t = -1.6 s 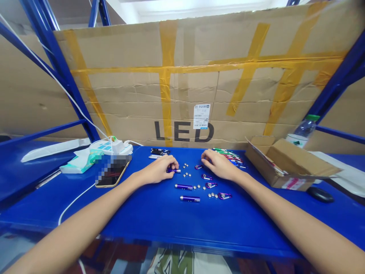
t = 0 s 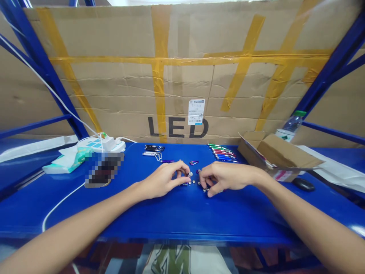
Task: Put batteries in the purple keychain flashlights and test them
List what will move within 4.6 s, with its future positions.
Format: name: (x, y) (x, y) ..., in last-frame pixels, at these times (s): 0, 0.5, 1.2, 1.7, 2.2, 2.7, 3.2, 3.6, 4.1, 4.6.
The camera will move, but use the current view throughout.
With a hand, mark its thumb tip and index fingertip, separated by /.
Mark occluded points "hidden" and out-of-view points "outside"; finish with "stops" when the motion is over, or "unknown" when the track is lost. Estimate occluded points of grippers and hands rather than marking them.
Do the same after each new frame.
silver button battery: (205, 190) (200, 185) (192, 177) (190, 176) hidden hidden hidden hidden hidden hidden
right hand: (208, 198)/(207, 191) (204, 187)/(204, 186) (195, 178)/(195, 177) (194, 180)/(192, 179) (208, 195)/(214, 191) (210, 190)/(208, 190) (209, 192)/(212, 188) (213, 191)/(214, 190) (203, 191)/(209, 192) (199, 190)/(205, 197)

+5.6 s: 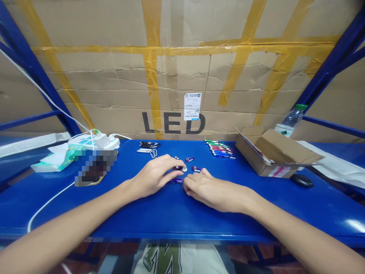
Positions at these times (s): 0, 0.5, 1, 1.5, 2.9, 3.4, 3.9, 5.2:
silver button battery: hidden (189, 191) (188, 171) hidden hidden hidden hidden hidden
silver button battery: hidden hidden hidden hidden hidden (191, 165) (185, 170) (186, 168)
right hand: (188, 190)/(194, 197) (189, 195)/(191, 194) (190, 173)/(190, 171) (198, 159)/(200, 162) (206, 169)/(208, 175) (192, 164)/(190, 166) (188, 171)/(188, 176) (191, 169)/(188, 170)

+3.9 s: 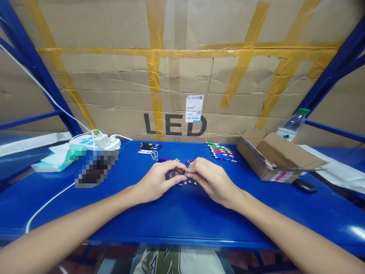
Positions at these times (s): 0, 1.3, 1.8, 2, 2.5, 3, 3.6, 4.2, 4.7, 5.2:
purple end cap with keychain clip: (216, 191) (216, 191) (216, 191) (216, 191) (216, 191) (216, 191) (212, 186) (194, 173) (189, 168) (190, 169)
left hand: (186, 176)/(188, 172) (184, 176)/(187, 173) (184, 166)/(179, 185) (185, 170)/(180, 186) (184, 179)/(182, 179) (184, 175)/(185, 174) (184, 178)/(185, 178) (184, 176)/(184, 175) (180, 170)/(182, 166) (181, 174)/(184, 169)
right hand: (189, 174)/(189, 179) (192, 172)/(190, 174) (191, 176)/(183, 174) (192, 180)/(181, 180) (186, 175)/(191, 168) (200, 185)/(205, 181) (202, 182)/(211, 187) (192, 172)/(183, 166) (190, 174)/(180, 168) (191, 173)/(185, 169)

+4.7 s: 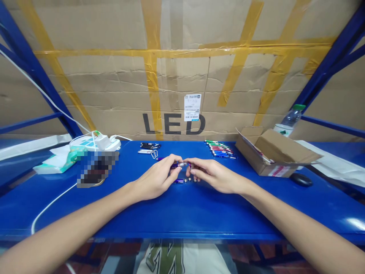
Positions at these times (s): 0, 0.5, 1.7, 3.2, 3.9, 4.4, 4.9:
purple flashlight body: (177, 165) (179, 169) (175, 163) (181, 201) stops
purple flashlight body: (178, 181) (178, 181) (178, 181) (175, 172) (178, 174) (176, 168) (176, 169)
purple end cap with keychain clip: (189, 165) (189, 166) (190, 162) (192, 198) stops
left hand: (180, 168)/(182, 164) (181, 171)/(184, 167) (178, 165)/(180, 161) (183, 173)/(180, 170) (185, 179)/(184, 177) (183, 172)/(184, 170) (182, 173)/(182, 169)
right hand: (190, 171)/(180, 165) (191, 170)/(185, 167) (190, 169)/(184, 165) (187, 181)/(187, 183) (187, 175)/(188, 178) (190, 179)/(190, 179) (188, 175)/(189, 176)

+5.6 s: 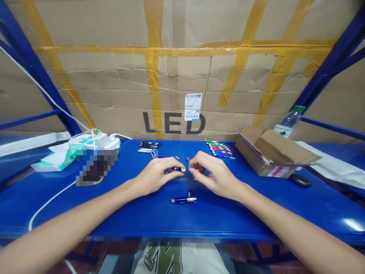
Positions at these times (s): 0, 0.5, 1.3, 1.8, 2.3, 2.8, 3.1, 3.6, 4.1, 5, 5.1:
silver button battery: (195, 180) (194, 179) (186, 175) hidden hidden hidden hidden hidden hidden hidden hidden
left hand: (183, 173)/(184, 170) (182, 171)/(184, 169) (183, 178)/(185, 175) (184, 174)/(184, 171) (183, 172)/(184, 169) (182, 172)/(186, 170) (184, 165)/(181, 179) (187, 169)/(178, 184) (183, 173)/(183, 175) (183, 173)/(184, 172) (183, 172)/(185, 172)
right hand: (191, 169)/(190, 171) (195, 179)/(197, 182) (188, 176)/(188, 179) (194, 164)/(191, 166) (198, 173)/(195, 174) (190, 169)/(187, 170) (192, 170)/(183, 164) (191, 176)/(180, 173) (184, 173)/(188, 165) (187, 168)/(190, 172) (187, 168)/(190, 174)

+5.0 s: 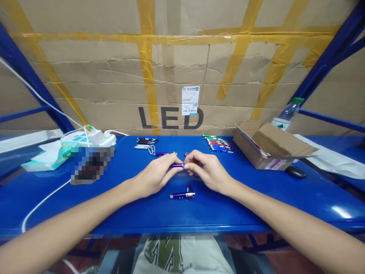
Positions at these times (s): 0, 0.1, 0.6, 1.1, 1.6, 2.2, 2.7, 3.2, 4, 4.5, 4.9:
purple flashlight body: (179, 196) (179, 196) (179, 196) (179, 196) (179, 196) (179, 196) (179, 196) (179, 196) (180, 191) (175, 183) (175, 181)
purple flashlight body: (177, 165) (177, 165) (179, 167) (175, 162) (176, 163) (176, 165) (177, 166) (175, 161) (177, 182) (175, 180) (175, 178)
purple end cap with keychain clip: (190, 193) (190, 193) (190, 193) (190, 193) (190, 193) (190, 193) (190, 193) (190, 193) (190, 192) (186, 183) (187, 181)
purple end cap with keychain clip: hidden hidden hidden (199, 174) (192, 167) (188, 164) (187, 162) (189, 157) (189, 182) (186, 179) (187, 177)
left hand: (181, 168)/(182, 168) (181, 168)/(183, 168) (182, 171)/(181, 171) (181, 165)/(180, 165) (180, 165)/(182, 165) (180, 167)/(182, 165) (179, 168)/(181, 166) (179, 165)/(179, 163) (185, 196)/(181, 181) (180, 186)/(181, 178) (181, 185)/(181, 178)
right hand: (184, 164)/(188, 167) (185, 163)/(188, 169) (181, 163)/(187, 170) (206, 174)/(202, 176) (192, 167)/(197, 172) (188, 168)/(181, 164) (187, 165)/(179, 166) (191, 160)/(184, 158) (193, 180)/(193, 182) (185, 185)/(180, 181) (190, 177)/(197, 179)

